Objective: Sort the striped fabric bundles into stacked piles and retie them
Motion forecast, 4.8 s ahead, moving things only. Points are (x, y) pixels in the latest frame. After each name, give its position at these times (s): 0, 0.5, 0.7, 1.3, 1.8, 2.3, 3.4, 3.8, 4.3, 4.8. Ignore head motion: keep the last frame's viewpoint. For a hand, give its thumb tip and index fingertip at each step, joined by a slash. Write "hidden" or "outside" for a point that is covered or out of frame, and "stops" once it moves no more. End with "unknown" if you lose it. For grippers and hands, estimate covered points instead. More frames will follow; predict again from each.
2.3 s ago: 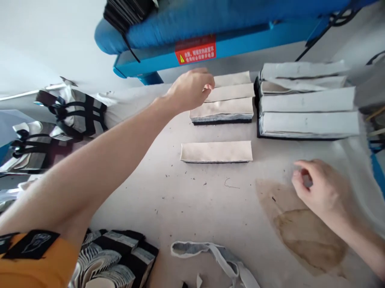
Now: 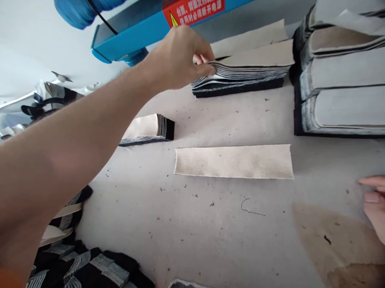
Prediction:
beige-topped stack of fabric strips: (247, 40) (247, 40) (247, 40) (247, 40) (231, 48) (234, 56) (128, 58) (146, 89) stops
left hand: (216, 71)/(213, 68) (210, 72)/(223, 60) (210, 70)/(223, 57) (210, 67)/(218, 67) (200, 42)/(196, 63) (205, 58)/(202, 68) unknown

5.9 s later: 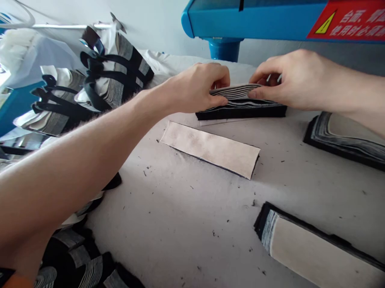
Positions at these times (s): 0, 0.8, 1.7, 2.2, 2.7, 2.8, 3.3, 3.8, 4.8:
left hand: (226, 101)/(225, 95) (226, 96)/(225, 94) (222, 103)/(229, 94) (224, 95)/(228, 94) (222, 96)/(229, 97) (222, 95)/(229, 97) (222, 95)/(228, 98) (221, 88)/(226, 97) (223, 98)/(224, 95)
right hand: (245, 91)/(248, 92) (242, 105)/(250, 92) (245, 99)/(251, 93) (252, 100)/(250, 92) (242, 102)/(250, 95) (243, 102)/(249, 95) (254, 102)/(252, 94) (255, 90)/(253, 94) (252, 101)/(252, 94)

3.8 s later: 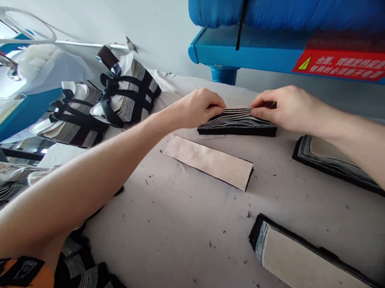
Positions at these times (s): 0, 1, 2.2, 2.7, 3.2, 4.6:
beige-topped stack of fabric strips: (237, 121) (237, 121) (238, 122) (238, 121) (236, 123) outside
left hand: (221, 109)/(225, 116) (222, 117)/(223, 114) (225, 115)/(223, 115) (219, 135)/(234, 104) (214, 124)/(211, 115) (364, 122)/(317, 110)
right hand: (249, 112)/(248, 114) (248, 120)/(247, 114) (247, 118)/(245, 115) (248, 135)/(238, 108) (245, 121)/(249, 118) outside

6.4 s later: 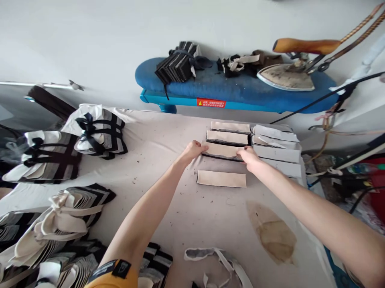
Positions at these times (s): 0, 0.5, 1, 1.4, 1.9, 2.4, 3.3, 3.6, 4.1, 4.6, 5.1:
beige-topped stack of fabric strips: (222, 178) (222, 178) (222, 178) (224, 178) (225, 180) (227, 160) stops
left hand: (209, 147)/(201, 146) (211, 142)/(207, 142) (210, 141)/(207, 140) (207, 180)/(205, 171) (210, 182)/(203, 177) (213, 153)/(207, 153) outside outside outside outside outside
right hand: (238, 154)/(239, 149) (240, 147)/(249, 140) (242, 147)/(251, 137) (253, 182)/(254, 181) (239, 184)/(242, 183) (245, 163)/(249, 166) outside/(249, 282) outside outside outside outside

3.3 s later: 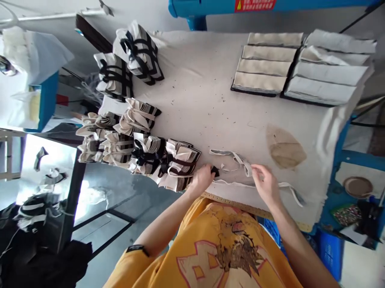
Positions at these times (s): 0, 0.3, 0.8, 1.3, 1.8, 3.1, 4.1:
small black fabric scrap: (215, 171) (236, 189) (322, 227) (350, 212) (359, 212) hidden hidden
short white-grey fabric tie: (232, 156) (232, 156) (232, 156) (232, 156) (232, 156) (232, 156) (251, 174)
long white fabric tie: (241, 184) (241, 184) (241, 184) (241, 184) (241, 184) (276, 196) (251, 178)
left hand: (213, 174)/(213, 172) (233, 188)/(232, 188) (335, 225)/(331, 229) (366, 210)/(361, 213) (360, 209)/(360, 217) (273, 204)/(277, 205) (253, 176)/(253, 177)
right hand: (254, 170)/(251, 167) (267, 195)/(258, 183) outside (361, 226)/(360, 220) (380, 235)/(365, 231) (327, 213)/(315, 203) (258, 171)/(245, 163)

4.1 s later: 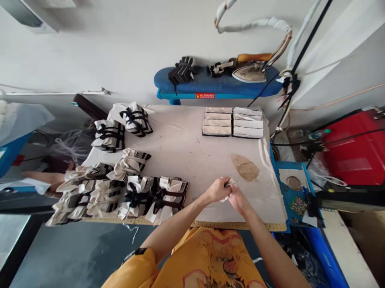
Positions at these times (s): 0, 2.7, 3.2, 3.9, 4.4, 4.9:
short white-grey fabric tie: (229, 189) (249, 116) stops
long white fabric tie: (230, 191) (249, 118) stops
striped fabric bundle with dark brown tie: (170, 198) (203, 214) (207, 219) (202, 203) (199, 187) (199, 187)
left hand: (230, 189)/(231, 190) (194, 202)/(194, 195) (189, 249)/(176, 202) (197, 199)/(190, 172) (165, 186)/(162, 172) (134, 188)/(139, 188)
right hand: (230, 182)/(223, 181) (221, 202)/(211, 200) unknown

